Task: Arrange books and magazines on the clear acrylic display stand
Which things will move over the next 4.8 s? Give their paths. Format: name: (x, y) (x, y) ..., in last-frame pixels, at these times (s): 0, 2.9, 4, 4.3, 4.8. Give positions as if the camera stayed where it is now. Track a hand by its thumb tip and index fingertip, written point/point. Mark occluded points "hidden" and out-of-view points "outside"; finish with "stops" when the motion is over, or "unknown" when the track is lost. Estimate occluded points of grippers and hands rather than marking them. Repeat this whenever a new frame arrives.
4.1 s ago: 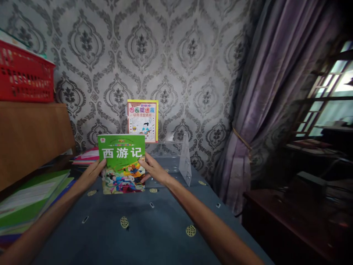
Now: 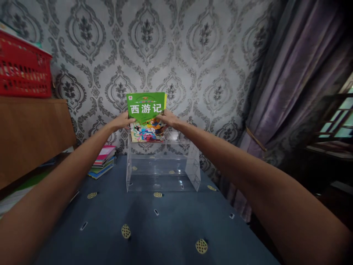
green-bordered hidden pictures book: (22, 188) (22, 188) (55, 241) (68, 261) (97, 253)
left hand: (137, 121)/(138, 117) (120, 157)/(121, 151) unknown
right hand: (156, 117)/(155, 116) (166, 139)/(166, 131) (119, 239)/(113, 235) (117, 235)/(111, 226) (125, 232)/(119, 212)

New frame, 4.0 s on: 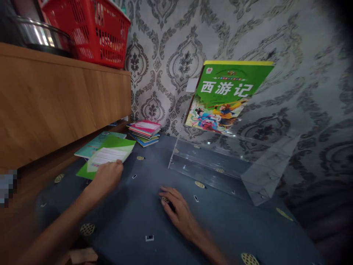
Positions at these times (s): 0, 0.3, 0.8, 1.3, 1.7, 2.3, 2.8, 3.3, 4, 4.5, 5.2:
green-bordered hidden pictures book: (133, 185) (138, 199) (153, 205) (163, 215) (164, 213) (163, 212) (163, 214) (161, 213) (162, 216) (161, 208) (174, 205)
right hand: (163, 202)/(157, 196) (165, 199)/(158, 189) (170, 201)/(165, 182) (165, 192)/(157, 185) (158, 206)/(160, 188) (173, 225)/(177, 200) (173, 260)/(169, 227) (173, 258)/(168, 228) (178, 260)/(170, 234) (183, 233)/(173, 226) (191, 191)/(183, 204)

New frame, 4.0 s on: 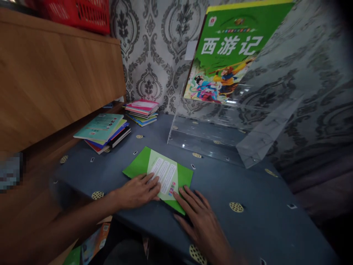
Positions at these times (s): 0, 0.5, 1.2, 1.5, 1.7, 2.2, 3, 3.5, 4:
green-bordered hidden pictures book: (162, 177) (161, 170) (164, 165) (170, 161) (170, 156) (170, 145) (152, 179) (149, 185) (146, 186)
left hand: (156, 198)/(160, 186) (163, 186)/(155, 183) (140, 156)/(133, 164) (155, 159)/(147, 161) (161, 153)/(151, 158) (158, 138)/(147, 145) (149, 159)/(146, 156) (144, 162)/(146, 160) (140, 161)/(145, 158)
right hand: (177, 210)/(171, 193) (182, 191)/(173, 187) (189, 157)/(181, 170) (189, 149)/(184, 163) (190, 148)/(188, 161) (199, 152)/(196, 151) (170, 183)/(162, 192) (144, 184)/(138, 175) (158, 164)/(154, 156)

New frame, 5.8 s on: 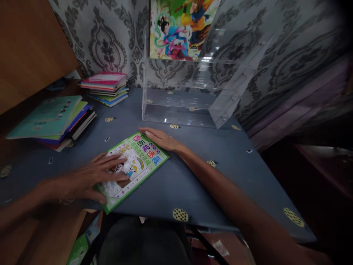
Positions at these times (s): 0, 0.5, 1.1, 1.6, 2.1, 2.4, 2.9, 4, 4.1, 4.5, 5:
green-bordered hidden pictures book: (130, 168) (129, 168) (134, 171) (132, 170) (133, 168) (136, 169) (135, 170) (133, 171) (133, 171) (135, 172) (137, 177)
left hand: (108, 200)/(128, 178) (112, 205)/(129, 178) (129, 213)/(132, 173) (146, 200)/(134, 179) (141, 194)/(137, 177) (139, 192)/(136, 177) (136, 183)/(134, 166) (132, 179)/(133, 164) (127, 174)/(128, 161) (120, 168)/(122, 158) (121, 159)/(121, 149)
right hand: (144, 133)/(136, 130) (139, 140)/(132, 135) (131, 159)/(128, 149) (126, 185)/(124, 169) (141, 181)/(136, 168) (145, 150)/(143, 141) (153, 172)/(148, 160) (151, 188)/(148, 168) (151, 185)/(148, 166) (144, 167)/(143, 151) (141, 163)/(143, 147)

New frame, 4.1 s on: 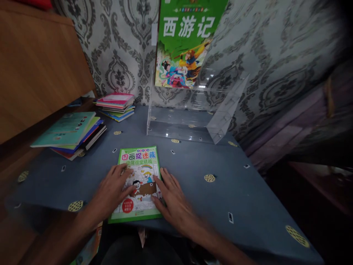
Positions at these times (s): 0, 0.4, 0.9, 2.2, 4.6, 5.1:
green-bordered hidden pictures book: (138, 181) (139, 182) (141, 187) (142, 137) (177, 71) (176, 71)
left hand: (132, 184)/(133, 171) (126, 178)/(128, 168) (129, 168)/(128, 160) (118, 114)/(128, 118) (158, 51)/(159, 64) (158, 67)/(161, 61)
right hand: (154, 196)/(151, 176) (147, 178)/(147, 162) (146, 174)/(148, 159) (159, 136)/(151, 137) (193, 76)/(192, 80) (195, 83)/(196, 77)

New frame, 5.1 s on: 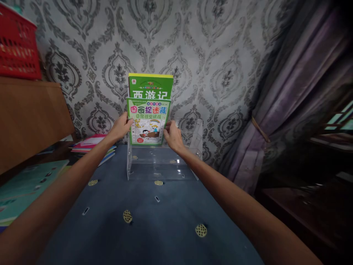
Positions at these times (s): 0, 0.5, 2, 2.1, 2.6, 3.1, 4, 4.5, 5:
teal book: (28, 188) (28, 188) (30, 195) (37, 202) (47, 202) (40, 203) (25, 174) (11, 174) (13, 166)
left hand: (133, 119)/(135, 114) (132, 126)/(134, 121) (22, 200)/(24, 192) (23, 217)/(30, 203) (38, 227)/(44, 206) (60, 232)/(62, 205) (8, 182)/(12, 187) outside outside
right hand: (164, 130)/(164, 125) (165, 134)/(164, 132) (148, 194)/(143, 196) (148, 195)/(143, 196) (148, 195)/(143, 196) (148, 195)/(143, 196) (148, 196)/(143, 197) stops

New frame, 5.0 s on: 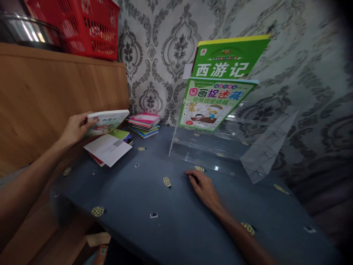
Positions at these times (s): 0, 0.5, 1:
teal book: (107, 121) (134, 127) (159, 179)
left hand: (98, 119)/(98, 118) (122, 131)/(127, 124) (160, 207)/(171, 198)

